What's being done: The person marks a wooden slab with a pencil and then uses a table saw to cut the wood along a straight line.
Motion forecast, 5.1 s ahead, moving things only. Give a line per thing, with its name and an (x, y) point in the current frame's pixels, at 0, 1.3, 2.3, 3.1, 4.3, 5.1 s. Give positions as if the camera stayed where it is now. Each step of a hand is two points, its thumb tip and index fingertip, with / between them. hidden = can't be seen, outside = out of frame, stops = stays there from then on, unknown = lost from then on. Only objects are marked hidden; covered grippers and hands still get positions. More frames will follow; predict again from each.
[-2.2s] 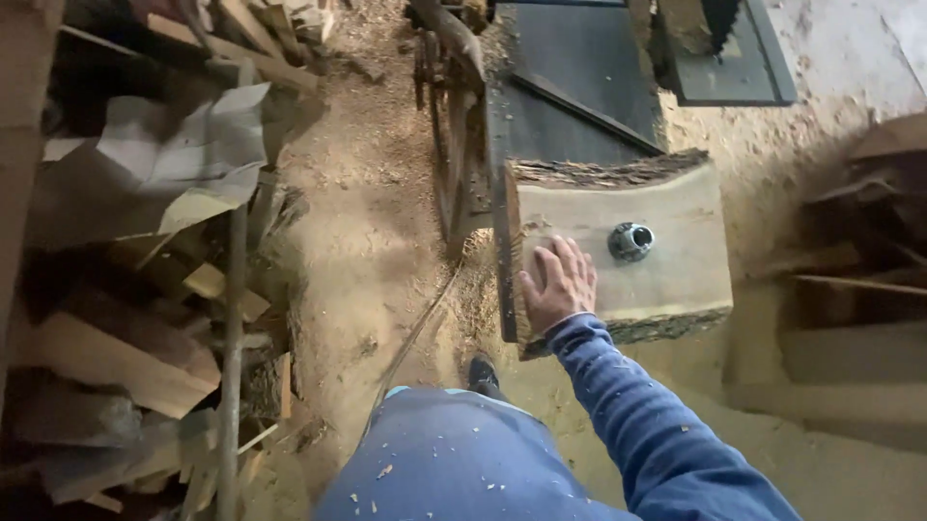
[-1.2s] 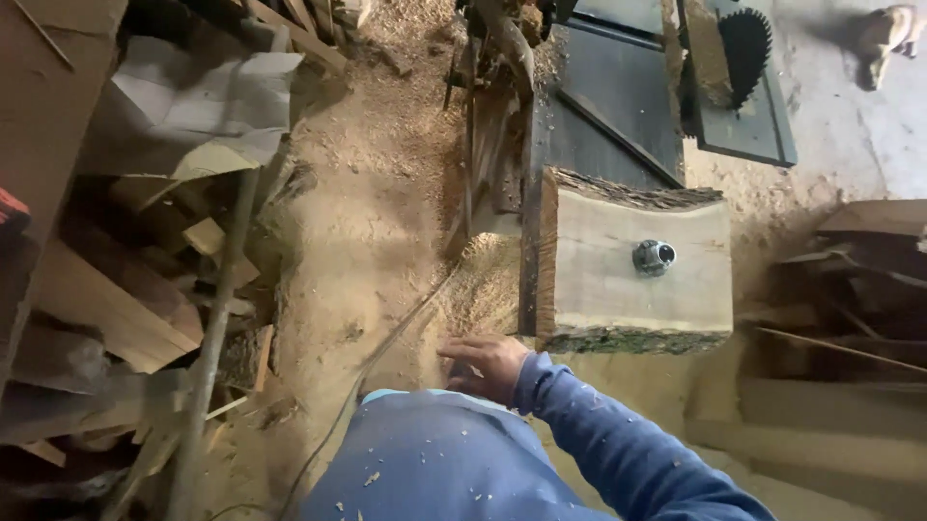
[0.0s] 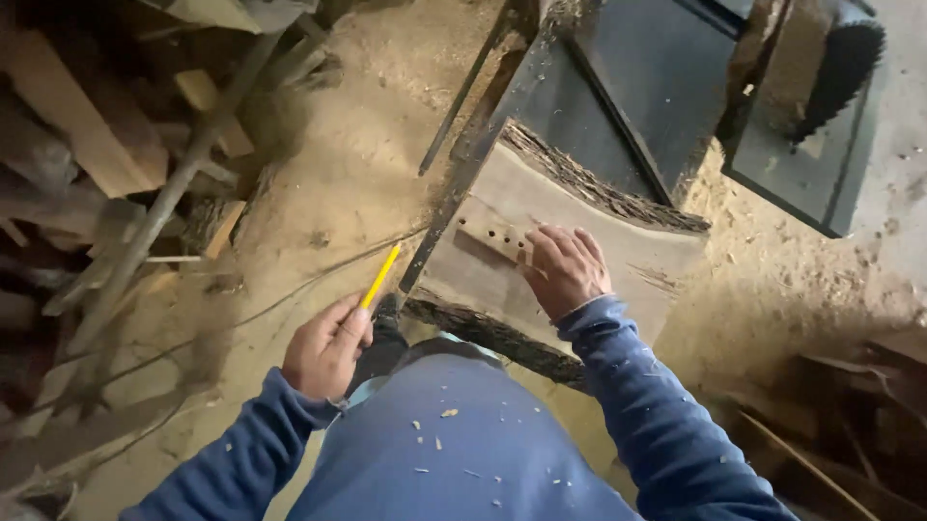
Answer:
yellow pencil: (378, 279) (447, 184) (498, 129) (541, 110) (432, 260) (430, 249)
tapered wooden marking jig with holes: (497, 234) (504, 223) (536, 182) (560, 177) (496, 263) (491, 259)
left hand: (365, 301)/(376, 314) (467, 182)/(464, 190) (512, 134)/(505, 143) (551, 122)/(542, 129) (453, 255)/(442, 264) (449, 247)/(436, 260)
right hand: (522, 259)/(529, 235) (529, 260)/(531, 229) (531, 224)/(552, 204) (540, 220)/(566, 201) (535, 279)/(522, 257) (527, 278)/(520, 243)

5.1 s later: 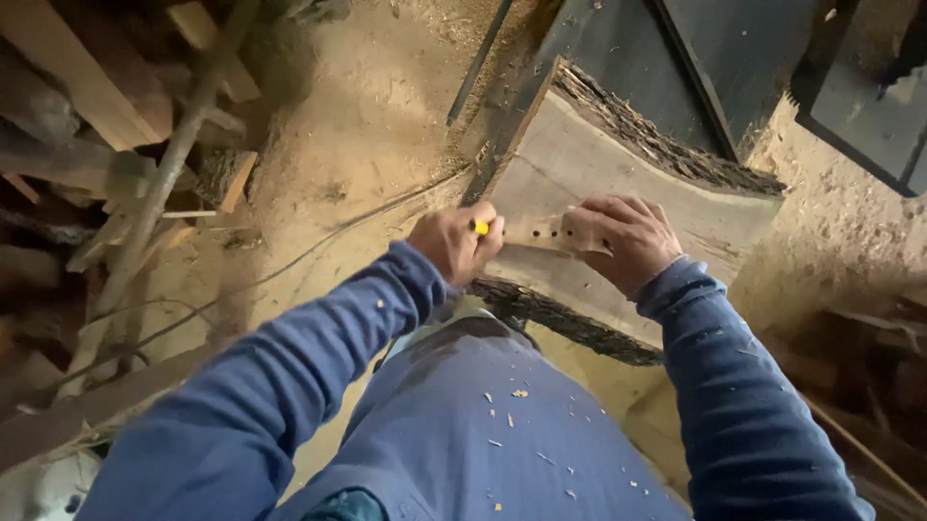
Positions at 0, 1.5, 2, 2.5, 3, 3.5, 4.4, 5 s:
yellow pencil: (479, 227) (582, 393) (697, 394) (769, 430) (757, 385) (732, 378) (749, 360) (740, 364)
tapered wooden marking jig with holes: (542, 233) (631, 294) (647, 277) (630, 279) (691, 323) (676, 321) (668, 316) (679, 319)
left hand: (501, 225)/(485, 238) (633, 396)/(616, 380) (595, 314)/(622, 325) (606, 318)/(619, 319) (667, 322)/(683, 303) (655, 322)/(671, 305) stops
right hand: (578, 253)/(572, 215) (615, 384)/(608, 341) (678, 403)/(684, 401) (722, 407)/(728, 399) (720, 368)/(727, 358) (705, 363)/(711, 355) (711, 350)/(717, 343) (708, 351)/(714, 346)

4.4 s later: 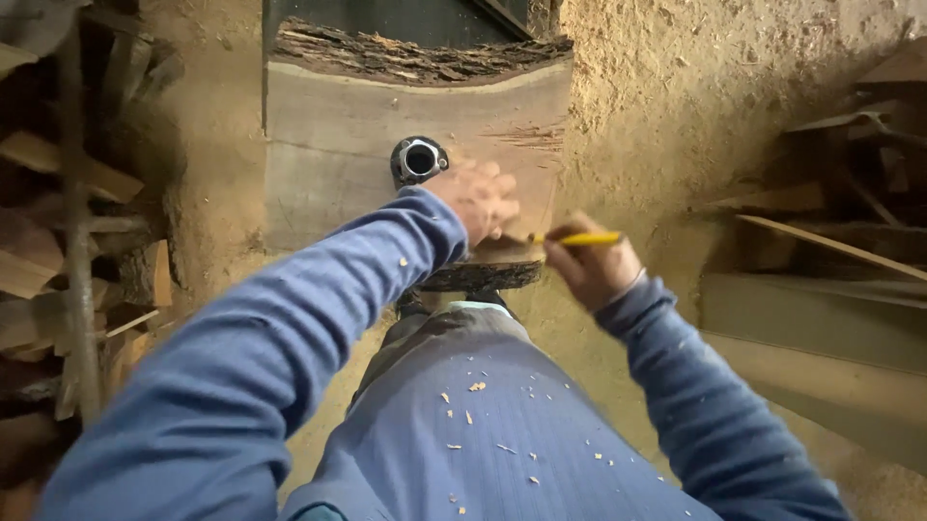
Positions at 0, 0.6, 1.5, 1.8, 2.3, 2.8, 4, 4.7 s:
yellow pencil: (579, 239) (576, 246) (590, 116) (591, 112) (588, 85) (590, 15) (567, 42) (574, 58)
tapered wooden marking jig with holes: (507, 229) (510, 227) (532, 139) (532, 136) (531, 119) (519, 132) (517, 89) (525, 94)
left hand: (493, 236)/(497, 216) (492, 235)/(498, 216) (515, 157)/(509, 150) (513, 156)/(507, 147) (513, 130)/(512, 121) (502, 125)/(502, 128) (500, 126)/(495, 115) (503, 128)/(499, 117)
right hand: (541, 245)/(545, 236) (543, 247)/(546, 239) (563, 136)/(564, 128) (563, 127)/(563, 120) (558, 109)/(560, 106) (543, 54)/(552, 43) (539, 69)/(535, 62) (543, 84)/(544, 77)

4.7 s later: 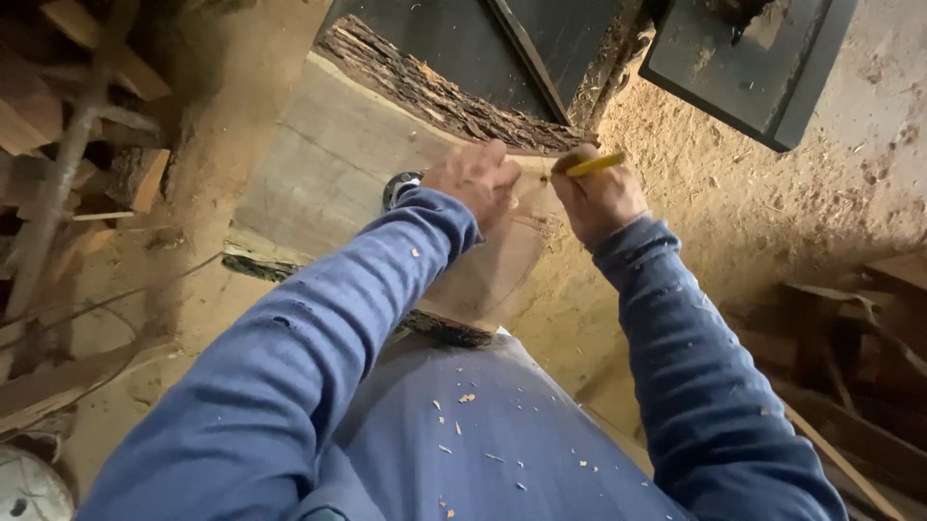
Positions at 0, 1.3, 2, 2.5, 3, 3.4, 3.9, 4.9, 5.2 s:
yellow pencil: (589, 166) (484, 331) (495, 360) (521, 332) (469, 318) (361, 359) (195, 332) (251, 262) (230, 315)
tapered wooden marking jig with holes: (529, 182) (439, 305) (381, 261) (357, 265) (324, 245) (275, 267) (280, 241) (295, 253) (300, 269)
left hand: (502, 199)/(503, 188) (440, 300)/(449, 289) (407, 308)/(416, 300) (384, 334)/(403, 295) (322, 292)/(333, 245) (354, 362)/(354, 346) (229, 301)/(235, 296) (269, 265)/(266, 272) (253, 292)/(254, 306)
right hand: (553, 176)/(556, 170) (451, 333)/(456, 329) (447, 353)/(454, 344) (476, 333)/(480, 333) (427, 328)/(425, 318) (299, 376)/(279, 358) (313, 239)/(293, 228) (333, 257)/(306, 246) (335, 271)/(311, 260)

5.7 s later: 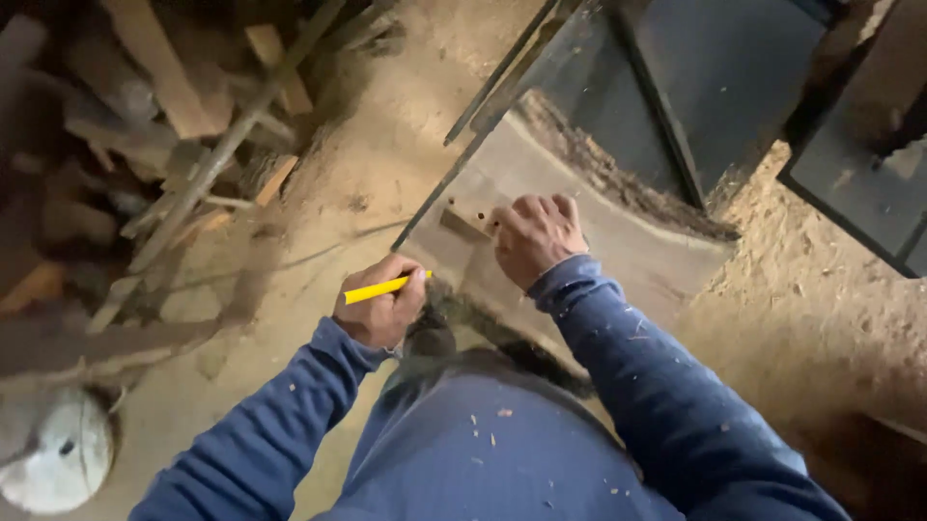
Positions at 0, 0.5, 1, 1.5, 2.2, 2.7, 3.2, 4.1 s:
yellow pencil: (385, 287) (478, 73) (543, 90) (498, 98) (335, 391) outside outside (271, 339)
tapered wooden marking jig with holes: (477, 213) (554, 154) (552, 140) (525, 143) (340, 398) outside outside hidden
left hand: (419, 264)/(421, 266) (516, 81)/(516, 89) (559, 96)/(554, 100) (511, 104)/(501, 110) (348, 382)/(355, 350) outside outside (288, 343)/(265, 330)
right hand: (502, 234)/(501, 220) (536, 183)/(558, 165) (535, 172)/(556, 148) (528, 186)/(531, 153) (351, 383)/(349, 386) (284, 325)/(260, 299) (359, 300)/(359, 271) (263, 358)/(264, 356)

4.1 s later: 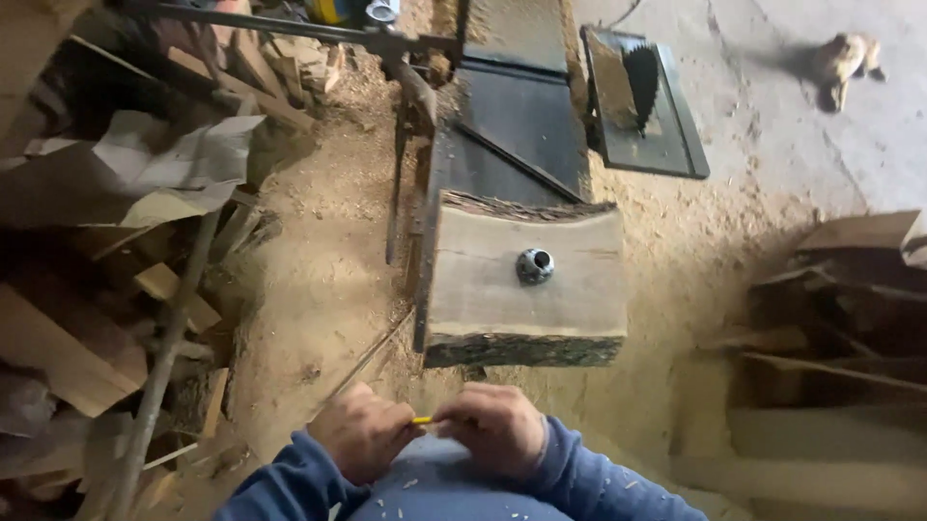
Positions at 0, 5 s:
right hand: (441, 419)/(439, 418) (619, 401)/(599, 396)

